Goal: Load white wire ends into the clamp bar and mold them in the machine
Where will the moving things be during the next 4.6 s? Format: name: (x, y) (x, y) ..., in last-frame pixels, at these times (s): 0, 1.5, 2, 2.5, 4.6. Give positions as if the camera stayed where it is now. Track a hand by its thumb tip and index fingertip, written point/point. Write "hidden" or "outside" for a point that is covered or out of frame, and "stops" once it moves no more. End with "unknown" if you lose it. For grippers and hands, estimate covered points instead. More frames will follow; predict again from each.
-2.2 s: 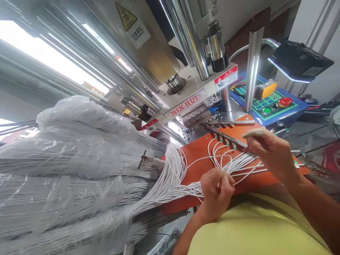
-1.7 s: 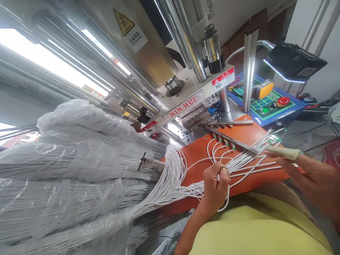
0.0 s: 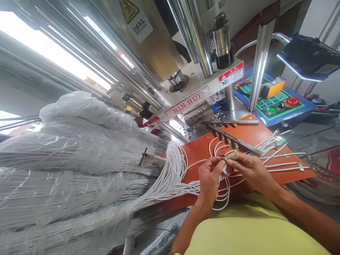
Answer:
single white wire: (223, 163) (218, 148) (217, 145) (227, 157) (226, 159)
left hand: (224, 162)/(225, 161) (219, 143)/(219, 149) (220, 143)/(214, 142) (232, 156)/(229, 152) (231, 159)/(230, 155)

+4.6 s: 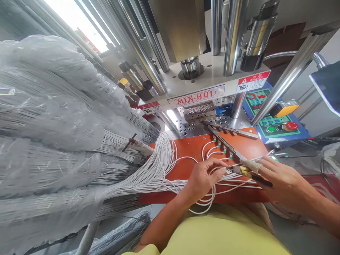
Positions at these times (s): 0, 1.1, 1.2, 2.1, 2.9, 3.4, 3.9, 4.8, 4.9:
yellow and black cutting pliers: (249, 173) (336, 195) (295, 196) (246, 184) (243, 185) (242, 185) (241, 187) stops
single white wire: (222, 169) (209, 169) (223, 167) (221, 172) stops
left hand: (227, 171)/(225, 166) (210, 165)/(214, 164) (222, 168)/(225, 167) (222, 172)/(230, 170) (223, 173)/(230, 172) (222, 172)/(230, 172) (222, 173)/(230, 171) (222, 173)/(227, 170) (222, 172)/(227, 170)
right hand: (255, 175)/(247, 169) (300, 195)/(292, 178) (282, 199)/(282, 179) (248, 189)/(243, 170) (242, 194)/(234, 173) (241, 195)/(233, 175) (240, 198)/(231, 183) (237, 205)/(233, 204) (236, 201)/(231, 196)

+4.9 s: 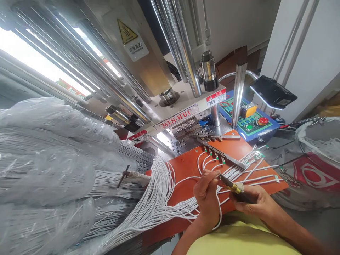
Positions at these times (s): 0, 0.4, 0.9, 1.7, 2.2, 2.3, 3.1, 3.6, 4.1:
yellow and black cutting pliers: (236, 190) (245, 186) (246, 194) (263, 227) (279, 183) (260, 191) (235, 184) (235, 183) (243, 171)
single white wire: (216, 178) (217, 184) (220, 191) (229, 219) (213, 194) (214, 191) (218, 190) (217, 190) (226, 184)
left hand: (216, 179)/(220, 175) (233, 185)/(228, 183) (225, 191)/(226, 190) (229, 227)/(224, 228) (218, 198)/(222, 198) (218, 195)/(223, 194) (221, 190)/(223, 188) (215, 188)/(217, 186) (230, 190)/(229, 179)
right hand: (237, 204)/(232, 200) (247, 195)/(237, 180) (249, 206)/(237, 191) (278, 233)/(282, 234) (271, 200)/(260, 183) (256, 202)/(249, 185) (229, 187)/(222, 179) (231, 187)/(226, 183) (238, 182)/(231, 173)

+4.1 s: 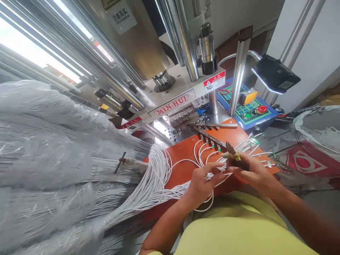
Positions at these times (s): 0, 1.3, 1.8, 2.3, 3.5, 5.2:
yellow and black cutting pliers: (236, 157) (288, 125) hidden hidden hidden hidden
metal clamp bar: (215, 140) (215, 140) (215, 140) (215, 140) (231, 132) hidden
single white wire: (219, 169) (204, 154) (188, 150) (190, 140) hidden hidden
left hand: (222, 175)/(223, 165) (206, 153)/(208, 156) (191, 149)/(193, 148) (189, 144)/(196, 137) (218, 139)/(219, 130) (171, 118)/(173, 115)
right hand: (231, 167)/(225, 159) (277, 127)/(279, 129) unknown

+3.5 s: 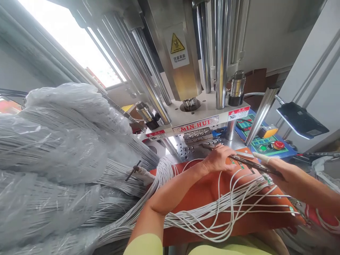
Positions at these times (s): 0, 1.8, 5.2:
left hand: (234, 166)/(236, 157) (187, 135)/(189, 132) unknown
right hand: (268, 172)/(254, 160) (210, 132)/(207, 134) (267, 224)/(276, 216)

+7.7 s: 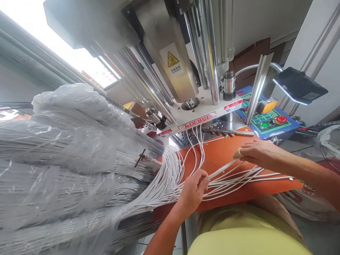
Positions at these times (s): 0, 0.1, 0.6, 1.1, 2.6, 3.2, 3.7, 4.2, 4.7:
metal clamp bar: (229, 132) (229, 132) (229, 132) (229, 132) (229, 132) (227, 136) (229, 146) stops
bunch of white wires: (221, 171) (232, 182) (237, 172) (238, 174) (223, 171) (215, 179) (216, 186) stops
left hand: (211, 181)/(211, 186) (217, 195)/(218, 199) (249, 180)/(248, 187) (245, 181)/(244, 189) (233, 148)/(235, 156) (225, 155)/(224, 155) (232, 160)/(233, 159) (232, 161)/(234, 160) (232, 159)/(233, 157)
right hand: (244, 160)/(244, 163) (252, 160)/(249, 162) (242, 156)/(236, 158) (273, 143)/(257, 140) unknown

